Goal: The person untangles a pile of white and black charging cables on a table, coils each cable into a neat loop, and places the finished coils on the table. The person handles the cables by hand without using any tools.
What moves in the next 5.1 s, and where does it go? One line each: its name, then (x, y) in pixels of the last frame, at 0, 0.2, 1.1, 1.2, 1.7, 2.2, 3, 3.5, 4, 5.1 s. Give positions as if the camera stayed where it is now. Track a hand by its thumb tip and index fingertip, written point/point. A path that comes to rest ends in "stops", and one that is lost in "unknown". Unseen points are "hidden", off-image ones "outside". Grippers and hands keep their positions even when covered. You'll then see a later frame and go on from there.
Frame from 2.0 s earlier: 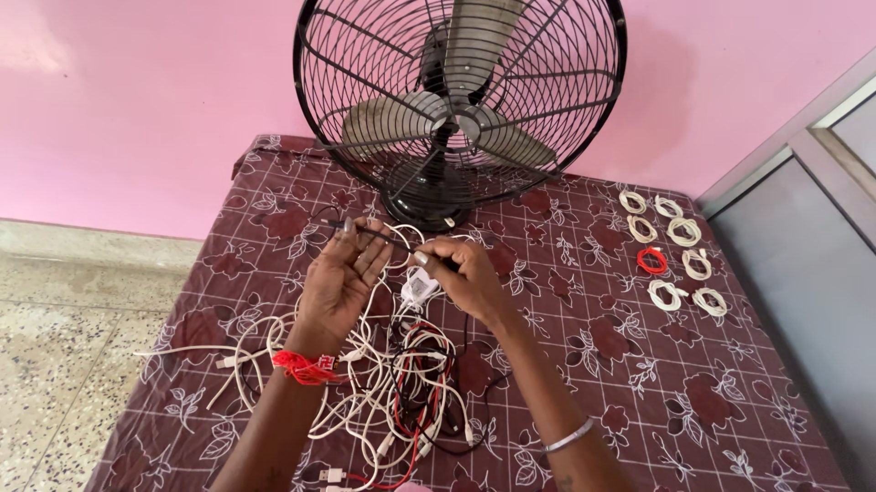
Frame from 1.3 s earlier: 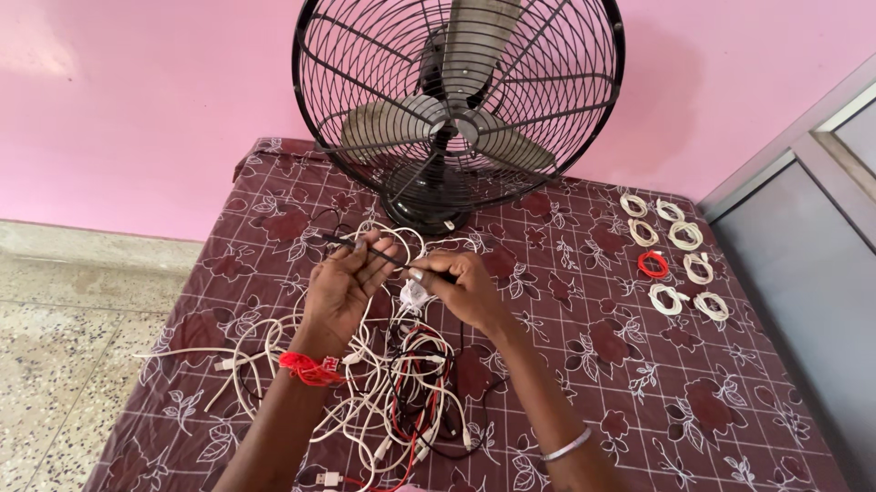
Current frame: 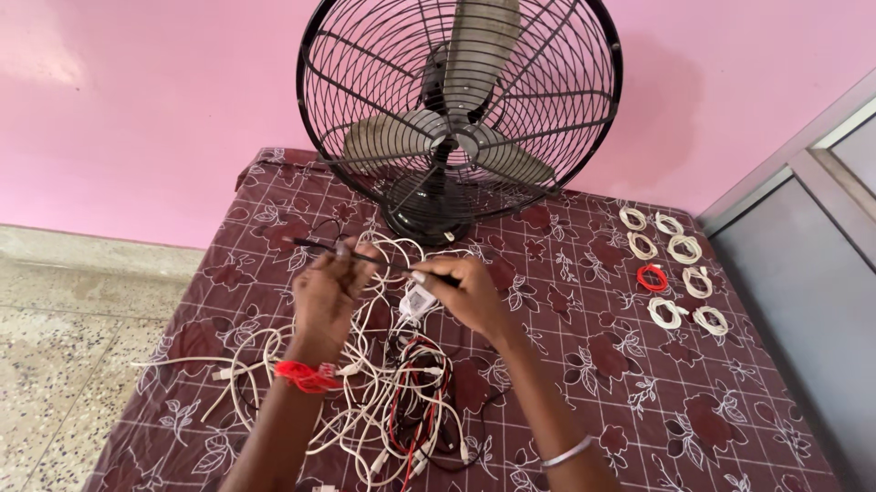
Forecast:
black USB cable: (390, 265) (385, 259) (400, 260) (397, 265) (400, 253) (391, 250) (404, 251) (403, 263) (406, 260) (397, 264)
left hand: (339, 249)/(353, 242) (328, 242)/(344, 233) (369, 253)/(377, 249) (369, 250)/(376, 246) (368, 246)/(374, 239) (352, 251)/(358, 235) (351, 258)/(365, 251) (362, 255)/(375, 249) (374, 254)/(384, 251) (358, 255)/(358, 243)
right hand: (421, 281)/(411, 276) (429, 273)/(423, 268) (424, 270)/(418, 277) (417, 276)/(416, 293) (427, 264)/(415, 254) (429, 264)/(420, 253) (440, 252)/(431, 243) (429, 275)/(419, 264) (430, 275)/(422, 262) (433, 280)/(426, 271)

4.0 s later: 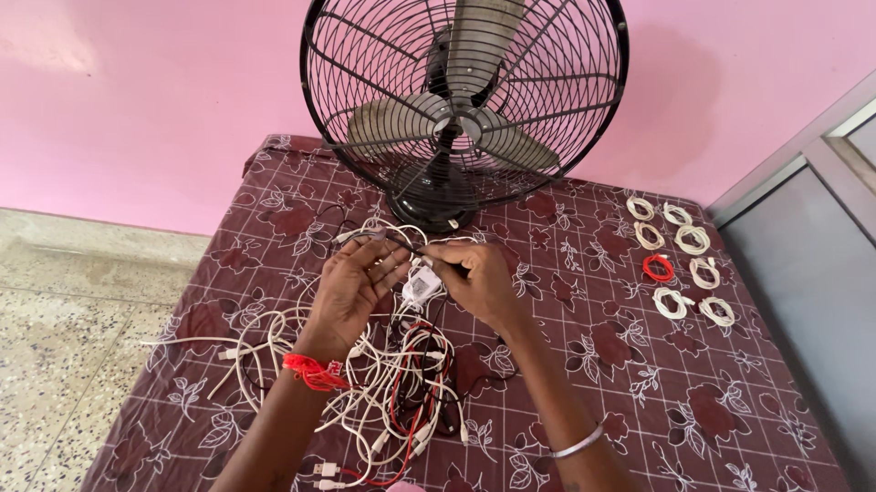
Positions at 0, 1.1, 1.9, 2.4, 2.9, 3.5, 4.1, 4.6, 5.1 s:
black USB cable: (408, 247) (399, 252) (380, 236) (388, 227) (405, 223) (404, 230) (393, 227) (401, 228) (396, 239)
left hand: (376, 241)/(387, 239) (360, 242)/(361, 230) (334, 214)/(332, 205) (354, 210)/(349, 200) (373, 223)/(373, 210) (378, 227)/(385, 215) (355, 217)/(361, 209) (372, 225)/(380, 218) (356, 227)/(368, 218)
right hand: (432, 263)/(424, 250) (435, 269)/(428, 259) (416, 260)/(407, 252) (421, 251)/(411, 243) (437, 231)/(426, 234) (426, 238)/(414, 231) (431, 244)/(417, 231) (427, 237)/(423, 225) (418, 257)/(407, 245)

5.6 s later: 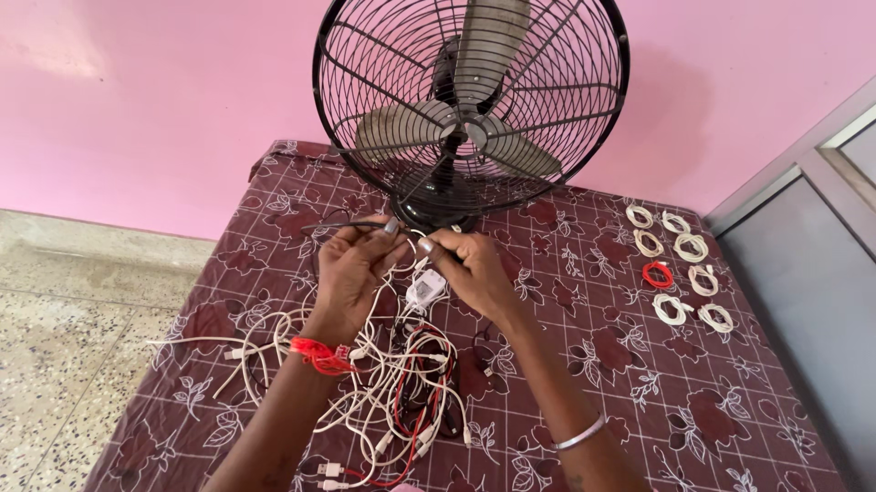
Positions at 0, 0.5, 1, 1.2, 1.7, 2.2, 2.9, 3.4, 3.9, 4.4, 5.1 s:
left hand: (386, 231)/(386, 220) (389, 239)/(392, 229) (365, 233)/(377, 229) (372, 232)/(387, 231) (361, 224)/(380, 223) (363, 220)/(375, 214) (380, 230)/(393, 225) (378, 227)/(391, 226) (392, 232)/(401, 227) (376, 225)/(373, 211) (385, 228)/(389, 221)
right hand: (427, 248)/(418, 245) (433, 254)/(425, 243) (442, 264)/(425, 255) (447, 265)/(431, 251) (443, 261)/(427, 245) (445, 255)/(427, 242) (434, 245)/(422, 228) (439, 244)/(429, 228) (441, 248)/(430, 236) (443, 249)/(432, 231) (449, 237)/(438, 223)

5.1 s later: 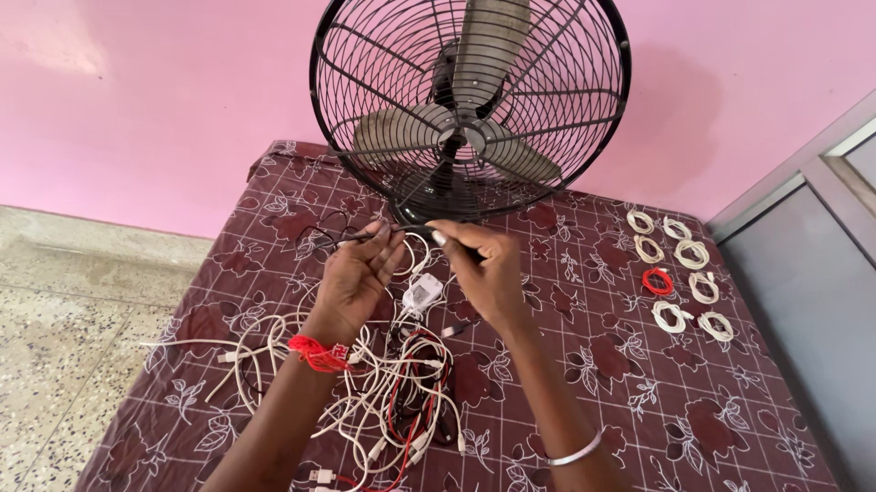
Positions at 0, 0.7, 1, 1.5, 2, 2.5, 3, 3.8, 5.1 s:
black USB cable: (412, 228) (397, 237) (388, 239) (385, 242) (398, 224) (404, 229) (407, 233) (422, 236) (436, 247)
left hand: (380, 230)/(385, 223) (350, 224)/(361, 219) (352, 237)/(367, 230) (353, 228)/(369, 225) (342, 205)/(357, 205) (368, 217)/(381, 213) (365, 221)/(378, 219) (384, 227)/(396, 223) (405, 223)/(415, 220)
right hand: (444, 240)/(433, 225) (433, 259)/(417, 241) (426, 253)/(414, 236) (416, 265)/(403, 247) (441, 245)/(432, 233) (438, 249)/(430, 233) (447, 253)/(440, 236) (463, 265)/(444, 241) (472, 258)/(457, 244)

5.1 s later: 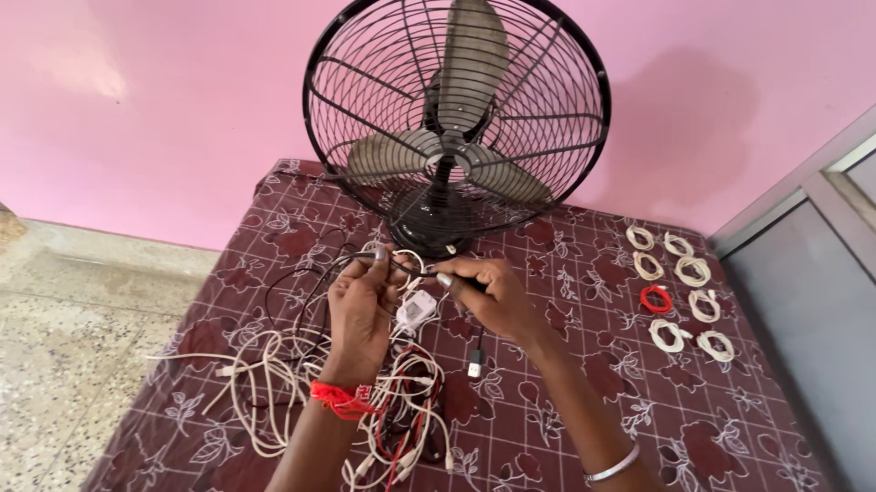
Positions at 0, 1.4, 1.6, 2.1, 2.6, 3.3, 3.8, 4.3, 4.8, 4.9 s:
black USB cable: (411, 271) (362, 243) (362, 241) (369, 249) (371, 252) (381, 266) (384, 269) (361, 268) (349, 260) (346, 259)
left hand: (380, 248)/(391, 244) (316, 238)/(328, 230) (324, 245)/(335, 240) (346, 250)/(355, 243) (332, 246)/(343, 244) (345, 256)/(351, 253) (370, 265)/(372, 256) (370, 273)/(366, 261) (354, 265)/(350, 252) (353, 265)/(348, 251)
right hand: (447, 282)/(433, 268) (406, 270)/(392, 252) (409, 263)/(397, 247) (396, 265)/(382, 246) (410, 283)/(399, 264) (421, 293)/(418, 280) (421, 293)/(422, 279) (401, 295)/(398, 281) (403, 295)/(402, 289) (399, 300)/(397, 290)

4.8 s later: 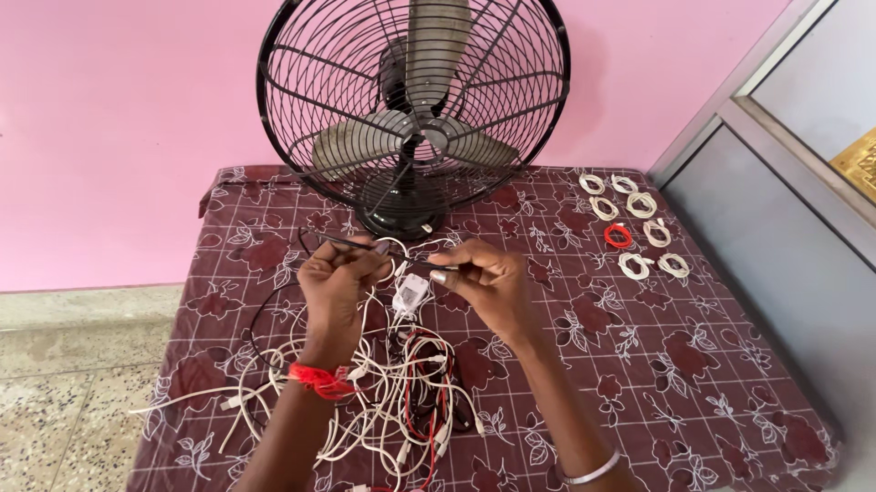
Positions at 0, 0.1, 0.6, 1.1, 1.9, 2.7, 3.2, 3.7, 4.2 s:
black USB cable: (372, 249) (371, 247) (381, 254) (389, 258) (398, 235) (389, 241) (397, 234) (413, 219) (420, 250)
left hand: (375, 253)/(368, 241) (375, 253)/(366, 240) (397, 256)/(389, 250) (364, 256)/(361, 248) (288, 239)/(281, 229) (390, 245)/(388, 235) (293, 239)/(288, 229) (367, 248)/(361, 238) (396, 249)/(395, 239)
right hand: (437, 270)/(436, 264) (437, 274)/(434, 265) (438, 281)/(432, 267) (460, 271)/(454, 265) (553, 244)/(552, 235) (441, 266)/(440, 258) (528, 246)/(525, 237) (508, 268)/(522, 236) (449, 275)/(425, 256)

